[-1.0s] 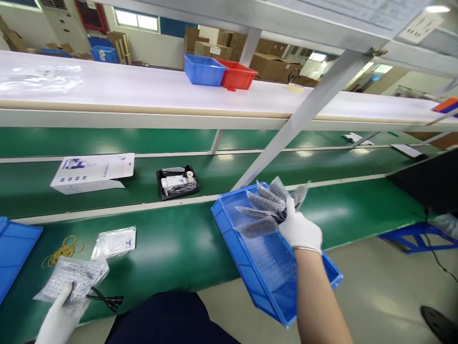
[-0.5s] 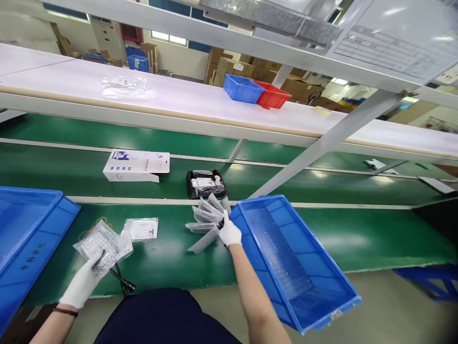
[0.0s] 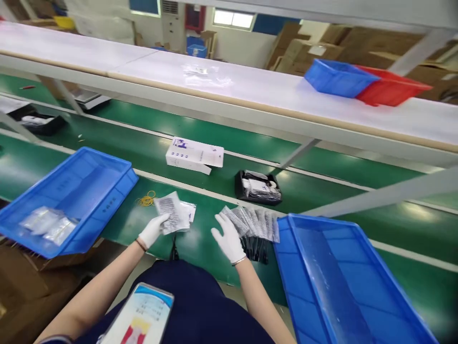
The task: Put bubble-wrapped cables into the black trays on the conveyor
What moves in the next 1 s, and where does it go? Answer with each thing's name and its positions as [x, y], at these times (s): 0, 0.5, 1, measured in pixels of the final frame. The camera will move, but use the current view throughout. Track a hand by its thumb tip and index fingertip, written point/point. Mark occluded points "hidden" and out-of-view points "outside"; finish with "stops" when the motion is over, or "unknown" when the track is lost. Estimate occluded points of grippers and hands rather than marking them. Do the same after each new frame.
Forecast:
bubble-wrapped black cable: [166, 212] [175, 207] [160, 206]
right hand: [215, 229]/[218, 215] [178, 213]/[181, 213] [171, 212]/[178, 199]

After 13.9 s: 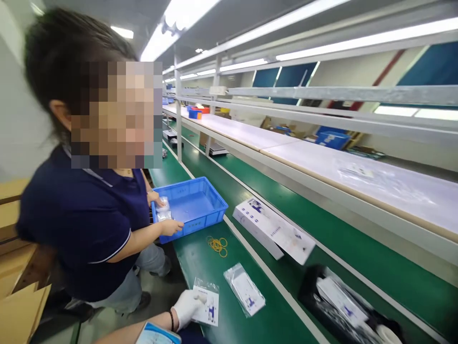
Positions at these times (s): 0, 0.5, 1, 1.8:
bubble-wrapped black cable: hidden hidden [277, 335] outside

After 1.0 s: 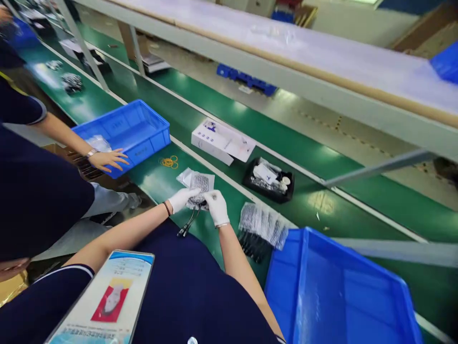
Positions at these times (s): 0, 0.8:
bubble-wrapped black cable: [200, 188] [219, 191]
right hand: [205, 194]/[207, 197] [221, 196]/[227, 202]

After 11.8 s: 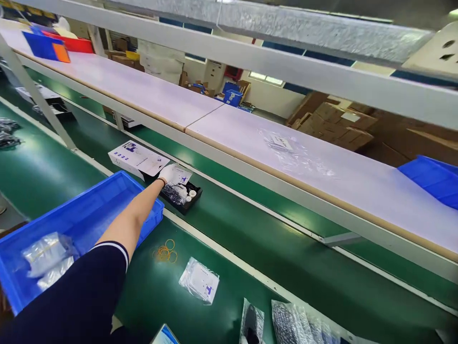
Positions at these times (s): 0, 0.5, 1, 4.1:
bubble-wrapped black cable: hidden hidden [237, 238] [244, 324]
left hand: [177, 171]/[179, 166] [188, 186]/[189, 186] [205, 197]/[203, 193] outside

